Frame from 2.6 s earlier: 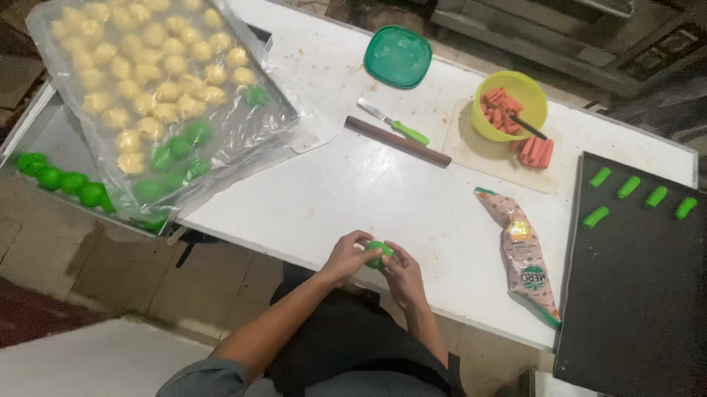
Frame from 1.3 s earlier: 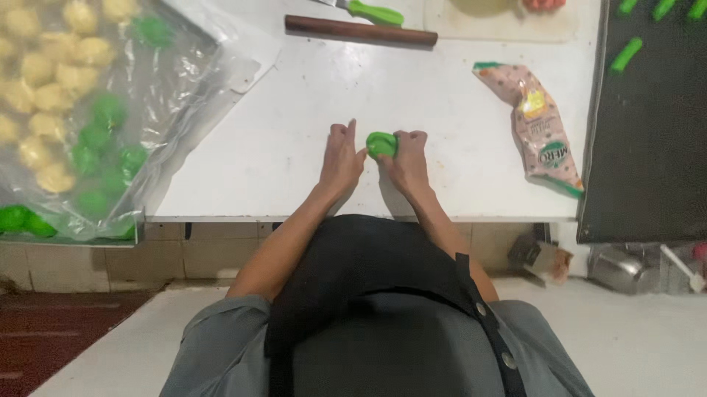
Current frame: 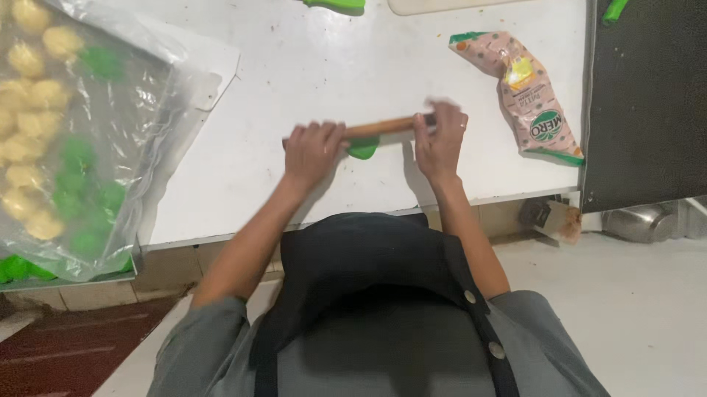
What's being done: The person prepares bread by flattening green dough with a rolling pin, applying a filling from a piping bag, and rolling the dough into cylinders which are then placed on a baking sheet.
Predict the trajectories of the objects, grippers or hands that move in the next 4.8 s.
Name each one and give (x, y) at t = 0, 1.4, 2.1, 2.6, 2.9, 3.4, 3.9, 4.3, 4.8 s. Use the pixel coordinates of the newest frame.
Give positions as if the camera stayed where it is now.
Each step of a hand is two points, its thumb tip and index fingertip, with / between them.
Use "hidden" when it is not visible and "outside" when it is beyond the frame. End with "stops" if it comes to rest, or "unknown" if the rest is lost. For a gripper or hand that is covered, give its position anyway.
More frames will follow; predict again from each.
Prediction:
green dough piece: (362, 144) (362, 144) (362, 144) (355, 130) (357, 137) (367, 136) (363, 125) stops
wooden rolling pin: (365, 130) (360, 105) (355, 74) (310, 68) stops
left hand: (348, 142)/(341, 127) (344, 96)/(329, 86) (337, 41)/(318, 59) (340, 120)/(340, 104) (346, 127)/(354, 116) (355, 137)/(358, 131) (352, 147)/(358, 143) (352, 158)/(352, 158) (350, 177)/(352, 158)
right hand: (419, 115)/(426, 104) (382, 96)/(401, 101) (409, 38)/(414, 52) (359, 126)/(368, 117) (366, 134)/(364, 124) (377, 138)/(370, 129) (374, 150)/(369, 149) (372, 158)/(369, 155) (353, 184)/(362, 160)

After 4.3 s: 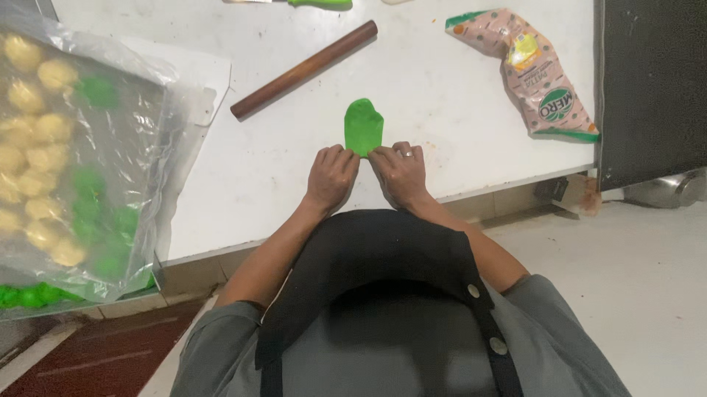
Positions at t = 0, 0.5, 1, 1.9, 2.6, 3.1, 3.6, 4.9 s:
left hand: (355, 161)/(355, 161) (355, 181)/(355, 161) (362, 185)/(367, 163) (358, 92)/(359, 91) (358, 113)/(366, 88) (367, 122)/(365, 81) (352, 141)/(353, 116) (357, 142)/(354, 113)
right hand: (375, 159)/(372, 157) (359, 188)/(365, 162) (359, 195)/(356, 169) (372, 95)/(365, 84) (374, 114)/(369, 87) (361, 125)/(362, 82) (374, 143)/(377, 111) (391, 122)/(394, 93)

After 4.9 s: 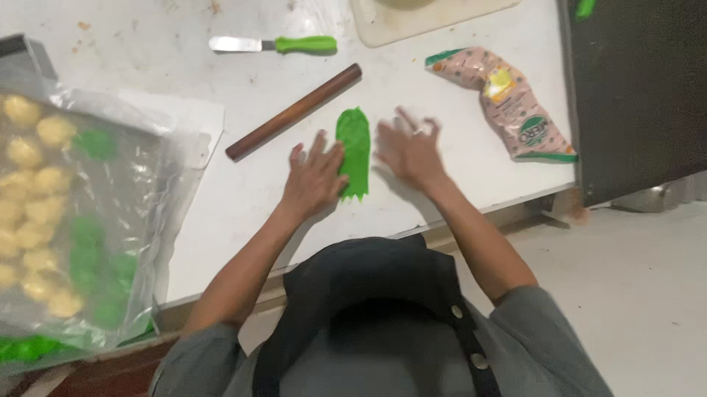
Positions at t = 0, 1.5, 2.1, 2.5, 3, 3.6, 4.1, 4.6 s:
pink piping bag of filling: (509, 101) (429, 145) (430, 145) (434, 140) (436, 140) (438, 140) (439, 141) (445, 144)
left hand: (348, 176)/(343, 148) (416, 136)/(401, 134) (424, 187)/(411, 164) (417, 181)/(406, 168) (412, 172)/(405, 165) (411, 172)/(404, 167) (408, 172)/(402, 167) (414, 170)/(406, 168)
right hand: (379, 154)/(381, 126) (400, 141)/(403, 113) (385, 136)/(381, 119) (367, 126)/(377, 115) (376, 126)/(378, 119) (382, 124)/(381, 122) (389, 125)/(385, 125) (398, 128)/(392, 127)

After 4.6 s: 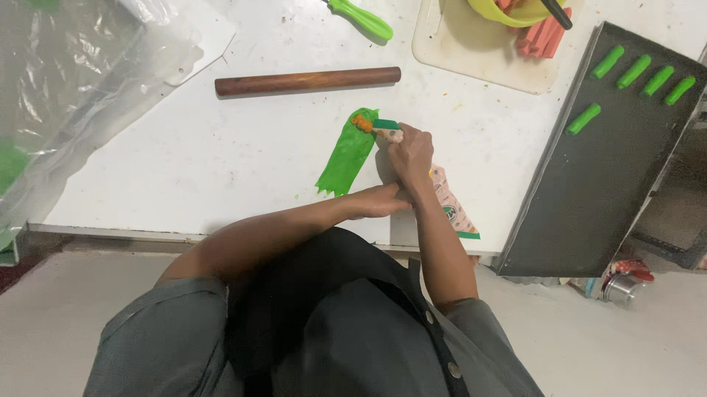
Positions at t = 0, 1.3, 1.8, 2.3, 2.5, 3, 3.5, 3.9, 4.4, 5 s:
pink piping bag of filling: (433, 182) (432, 175) (445, 181) (455, 190) stops
left hand: (415, 203)/(398, 191) (414, 198)/(394, 188) (397, 192)/(401, 172) (369, 115)/(362, 110) (362, 112)/(366, 106) (354, 110)/(351, 116) (359, 106)/(355, 120) (365, 103)/(363, 114) (362, 103)/(359, 114) (353, 148)/(352, 149)
right hand: (402, 147)/(397, 144) (396, 134)/(390, 126) (417, 136)/(426, 125) (404, 131)/(399, 117) (382, 117)/(375, 107) (388, 119)/(380, 128) (388, 119)/(377, 122) (388, 125)/(380, 128) (392, 119)/(384, 117) (376, 155)/(374, 152)

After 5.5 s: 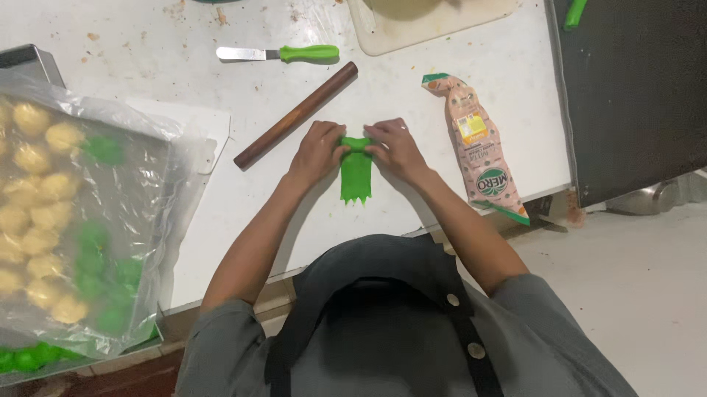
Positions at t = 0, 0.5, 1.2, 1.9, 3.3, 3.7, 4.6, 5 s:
green dough piece: (355, 168) (357, 172) (358, 165) (359, 174) (357, 196) (357, 201) (382, 206) (597, 21)
left hand: (346, 147)/(344, 128) (345, 153)/(349, 144) (348, 135)/(347, 138) (344, 161)/(348, 154) (344, 189)/(347, 182) (344, 209)/(350, 194) (343, 205)/(329, 178) (387, 175)/(368, 149)
right hand: (367, 143)/(364, 129) (365, 156)/(360, 144) (365, 139)/(369, 129) (372, 160)/(368, 154) (373, 192)/(367, 188) (359, 211)/(362, 194) (368, 204)/(375, 205) (595, 29)/(607, 6)

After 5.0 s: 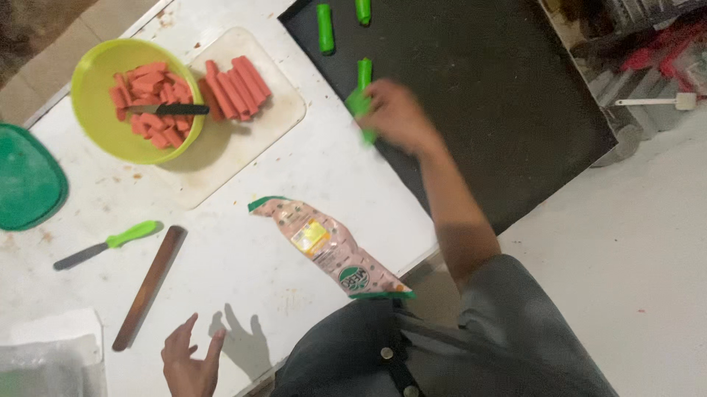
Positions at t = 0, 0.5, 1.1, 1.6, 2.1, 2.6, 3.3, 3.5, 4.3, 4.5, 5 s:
green dough piece: (361, 115) (409, 50) (402, 53) (402, 54) (409, 55) stops
clear plastic sheet: (46, 373) (46, 373) (46, 373) (46, 373) (46, 373) (46, 373) (22, 381) outside stops
green dough ball: outside outside outside outside outside outside outside outside (215, 334) (230, 342) (217, 356)
left hand: (221, 333)/(196, 316) (228, 303)/(206, 285) (230, 309)/(210, 291) (223, 330)/(197, 315) (216, 378)/(196, 370) outside outside outside outside outside outside
right hand: (360, 125)/(360, 101) (403, 44)/(414, 24) (386, 50)/(407, 33) (387, 60)/(405, 42) (403, 47)/(419, 30) (355, 208)/(354, 188) outside (20, 376)/outside (201, 336)/(208, 326) (215, 346)/(220, 336) (203, 371)/(208, 352)

